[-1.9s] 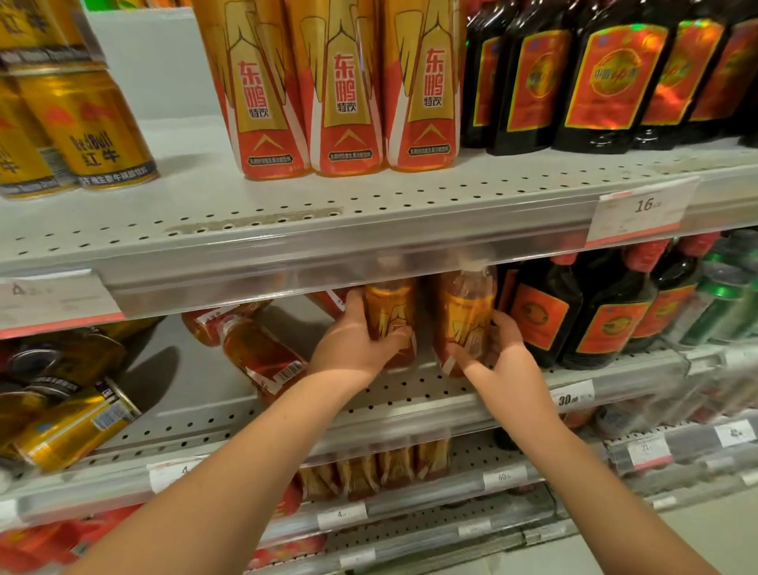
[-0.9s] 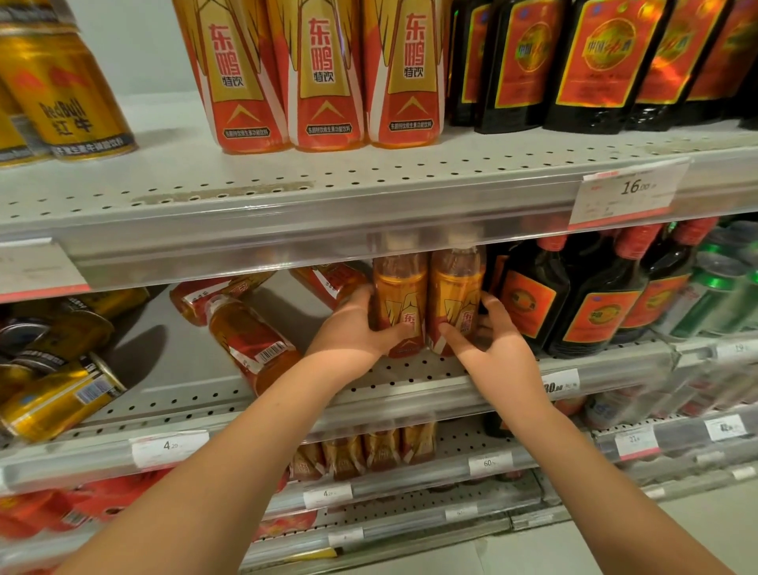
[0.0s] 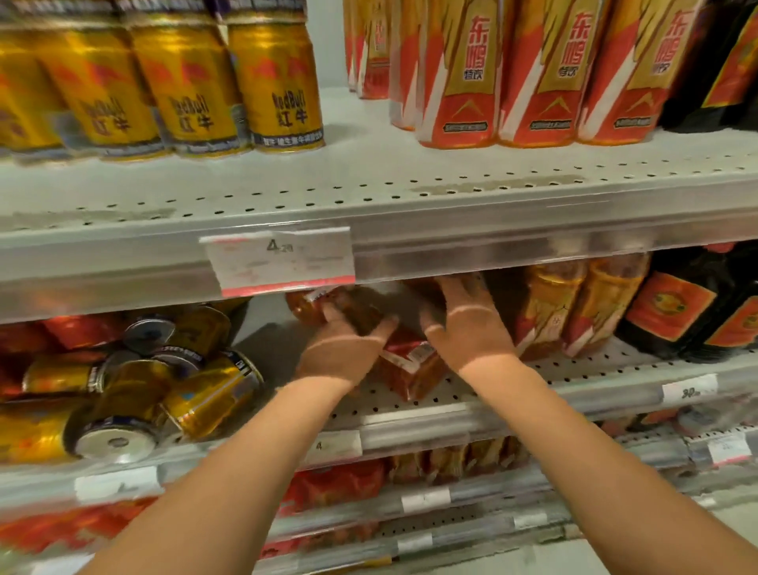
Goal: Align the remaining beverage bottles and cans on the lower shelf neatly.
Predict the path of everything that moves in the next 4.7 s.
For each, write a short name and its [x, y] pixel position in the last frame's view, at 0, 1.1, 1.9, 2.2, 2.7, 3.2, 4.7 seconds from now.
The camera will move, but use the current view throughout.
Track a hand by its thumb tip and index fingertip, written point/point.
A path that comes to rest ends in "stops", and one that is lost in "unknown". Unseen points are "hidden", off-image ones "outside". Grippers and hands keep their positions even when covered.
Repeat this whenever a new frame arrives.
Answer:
small orange energy drink bottle: [397, 352] [358, 347] [390, 325] [428, 318] [442, 316] stops
small orange energy drink bottle: [436, 290] [416, 315] [450, 316] [484, 313] [498, 307] stops
small orange energy drink bottle: [315, 303] [315, 303] [315, 303] [315, 303] [315, 303] [340, 277] [386, 322]
left hand: [396, 313]/[343, 302] [357, 324]/[346, 341] [406, 346]/[382, 296] [442, 341]/[409, 298] [448, 338]/[423, 298] [353, 299]/[324, 274] [401, 347]/[382, 305]
right hand: [422, 311]/[430, 278] [415, 303]/[431, 309] [424, 362]/[471, 321] [457, 359]/[516, 327] [465, 357]/[494, 364] [399, 394]/[406, 391] [444, 377]/[438, 372]

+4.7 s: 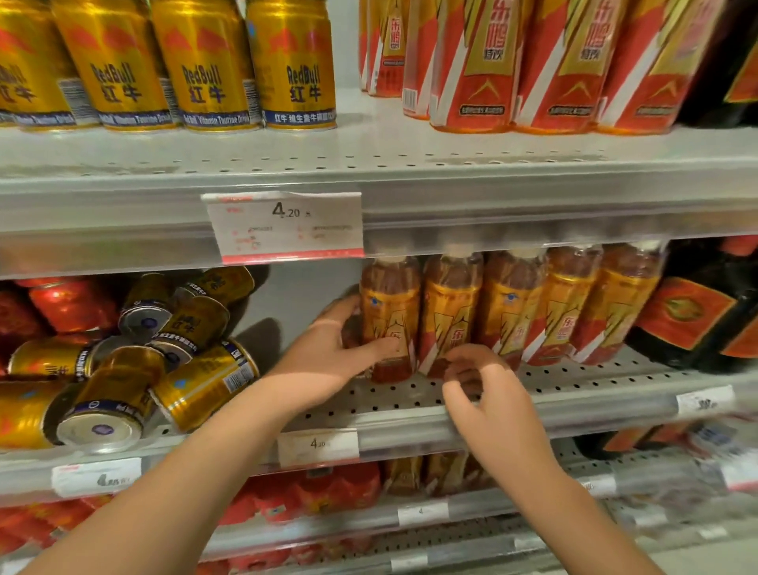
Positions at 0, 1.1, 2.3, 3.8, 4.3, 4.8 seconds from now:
gold Red Bull can: [206, 385] [206, 385] [206, 385] [215, 383] [232, 378] [233, 370]
gold Red Bull can: [112, 398] [112, 398] [112, 398] [136, 382] [141, 368] [139, 354]
left hand: [405, 340]/[385, 299] [398, 350]/[380, 309] [100, 412]/[119, 389] [173, 393]/[146, 335] [146, 396]/[107, 321] [150, 386]/[112, 320]
right hand: [448, 376]/[442, 370] [487, 363]/[480, 355] [215, 454]/[226, 406] [162, 385]/[272, 351] [215, 352]/[265, 349] [225, 392]/[255, 318]

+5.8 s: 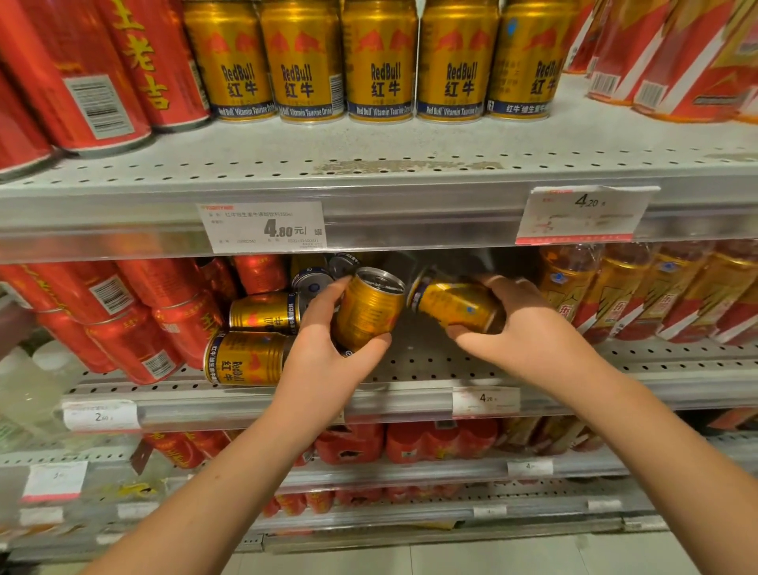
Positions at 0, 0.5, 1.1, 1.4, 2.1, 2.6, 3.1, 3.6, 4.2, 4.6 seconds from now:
gold Red Bull can: [456, 303] [448, 333] [441, 337] [444, 329] [445, 310] stops
gold Red Bull can: [368, 309] [406, 285] [439, 284] [445, 279] [453, 269] stops
gold Red Bull can: [248, 358] [248, 358] [248, 358] [248, 358] [248, 358] [263, 358] [272, 361] [282, 337] [310, 291] [358, 290]
gold Red Bull can: [351, 295] [351, 295] [351, 295] [351, 295] [351, 295] [352, 297] [366, 297] [378, 324] [377, 339] [361, 345]
left hand: [389, 337]/[356, 279] [428, 296]/[393, 254] [454, 300]/[425, 260] [456, 303]/[430, 259] [257, 363]/[252, 329] [251, 374]/[257, 329] [275, 375]/[270, 321] [287, 365]/[275, 306] [323, 308]/[297, 271] [364, 305]/[350, 261]
right hand: [448, 331]/[470, 277] [447, 344]/[447, 271] [424, 345]/[445, 322] [426, 333]/[448, 311] [366, 363]/[385, 348] [335, 302]/[384, 296] [338, 307]/[368, 305] [354, 361]/[391, 321] [356, 372]/[388, 330] [340, 362]/[368, 337]

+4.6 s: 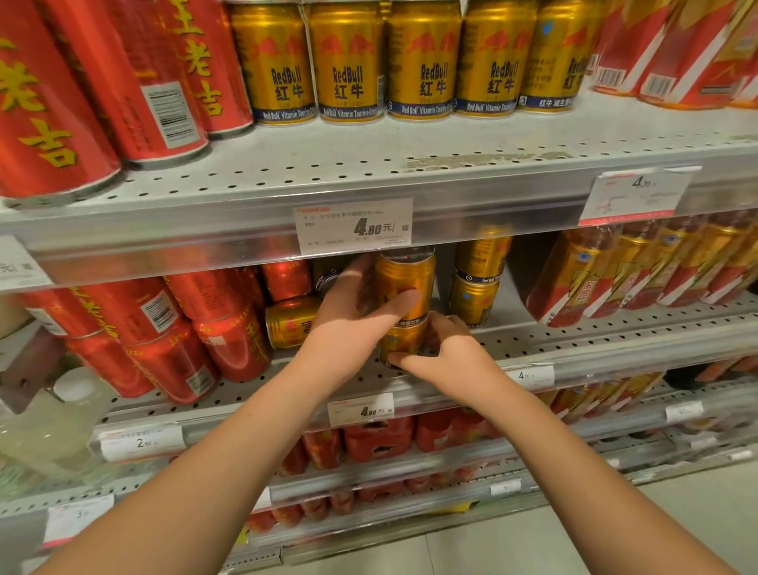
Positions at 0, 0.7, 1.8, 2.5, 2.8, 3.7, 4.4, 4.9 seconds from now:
gold Red Bull can: [404, 285] [422, 268] [444, 260] stops
gold Red Bull can: [403, 338] [422, 311] [439, 304] stops
gold Red Bull can: [296, 322] [296, 322] [314, 318] [368, 319] [406, 327] [524, 310] stops
gold Red Bull can: [330, 277] [330, 277] [330, 277] [330, 277] [330, 277] [330, 277] [337, 269] [332, 298]
left hand: [416, 297]/[392, 257] [425, 294]/[404, 278] [300, 327]/[300, 280] [386, 311]/[354, 262] [432, 342]/[404, 296] [524, 332]/[492, 292] [367, 297]/[348, 263] [330, 331]/[323, 300]
right hand: [389, 356]/[405, 330] [432, 331]/[437, 334] [344, 331]/[347, 290] [404, 341]/[401, 316] [420, 358]/[421, 332] [519, 340]/[545, 333] [439, 369]/[431, 360] [353, 290]/[354, 255]

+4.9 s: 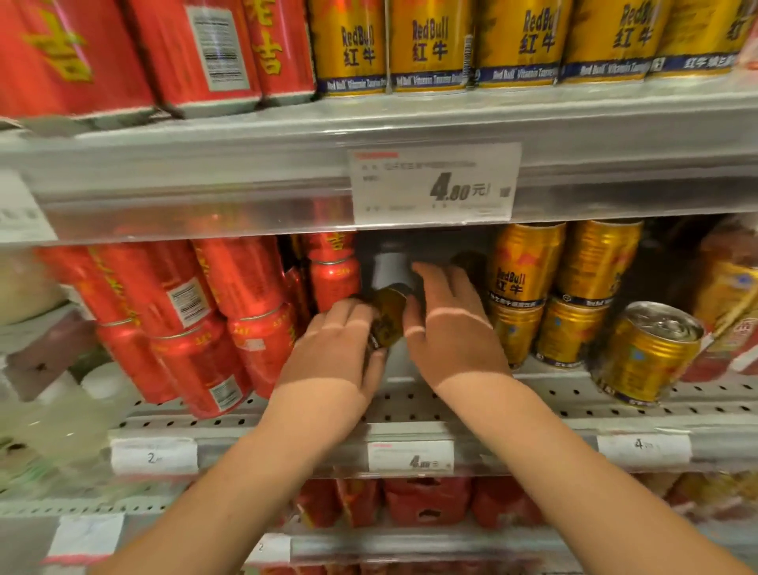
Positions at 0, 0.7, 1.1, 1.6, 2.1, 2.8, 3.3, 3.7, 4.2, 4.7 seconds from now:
gold Red Bull can: [385, 314] [378, 326] [376, 328] [372, 330] [377, 326] [384, 326] [379, 301] [394, 301] [402, 274] [430, 284]
gold Red Bull can: [467, 270] [483, 268] [483, 276] [451, 278] [421, 280] [446, 349] [450, 345] [457, 345] [447, 346] [449, 354]
left hand: [380, 352]/[375, 315] [382, 359]/[368, 312] [383, 356]/[365, 309] [380, 354]/[359, 306] [384, 349]/[351, 302] [400, 341]/[374, 318] [369, 320]/[349, 302] [396, 347]/[371, 296] [425, 314]/[388, 256] [444, 330]/[411, 264]
right hand: [411, 304]/[416, 265] [446, 295]/[455, 264] [441, 320]/[440, 276] [428, 289]/[442, 254] [423, 303]/[432, 265] [423, 375]/[465, 307] [429, 374]/[466, 302] [434, 369]/[473, 303] [422, 371]/[466, 301] [421, 362]/[453, 314]

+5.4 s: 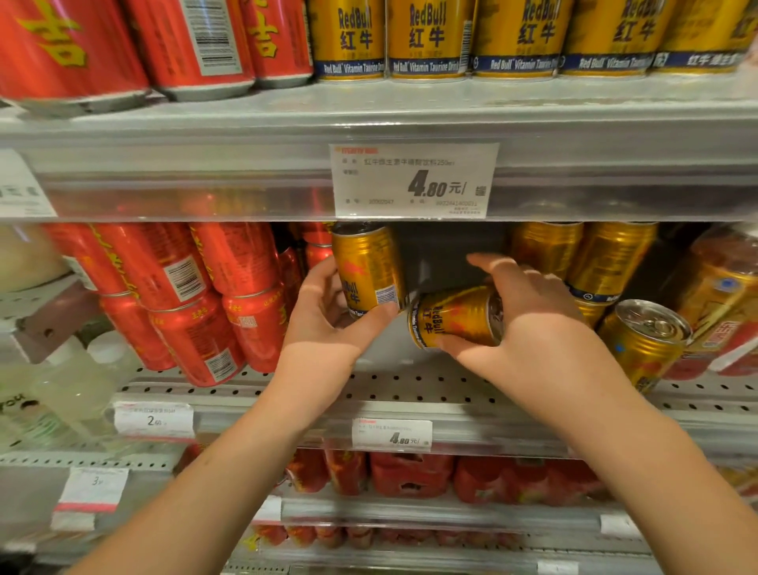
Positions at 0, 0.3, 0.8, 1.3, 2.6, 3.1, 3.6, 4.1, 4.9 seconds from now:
gold Red Bull can: [368, 268] [394, 275] [384, 272] [430, 262] [422, 282] [355, 285] [360, 280] stops
gold Red Bull can: [456, 318] [435, 338] [439, 330] [445, 333] [436, 336] [364, 334] [371, 324] stops
left hand: [390, 311]/[357, 262] [412, 318]/[376, 261] [404, 313]/[368, 259] [438, 302]/[403, 244] [445, 324]/[404, 276] [380, 315]/[348, 276] [373, 289]/[350, 274] [390, 302]/[341, 267] [538, 333]/[506, 279]
right hand: [436, 342]/[470, 253] [418, 356]/[430, 261] [424, 352]/[421, 278] [432, 350]/[468, 316] [495, 375]/[485, 325] [402, 369]/[412, 310] [355, 342]/[376, 301] [364, 335]/[373, 311] [552, 379]/[544, 339]

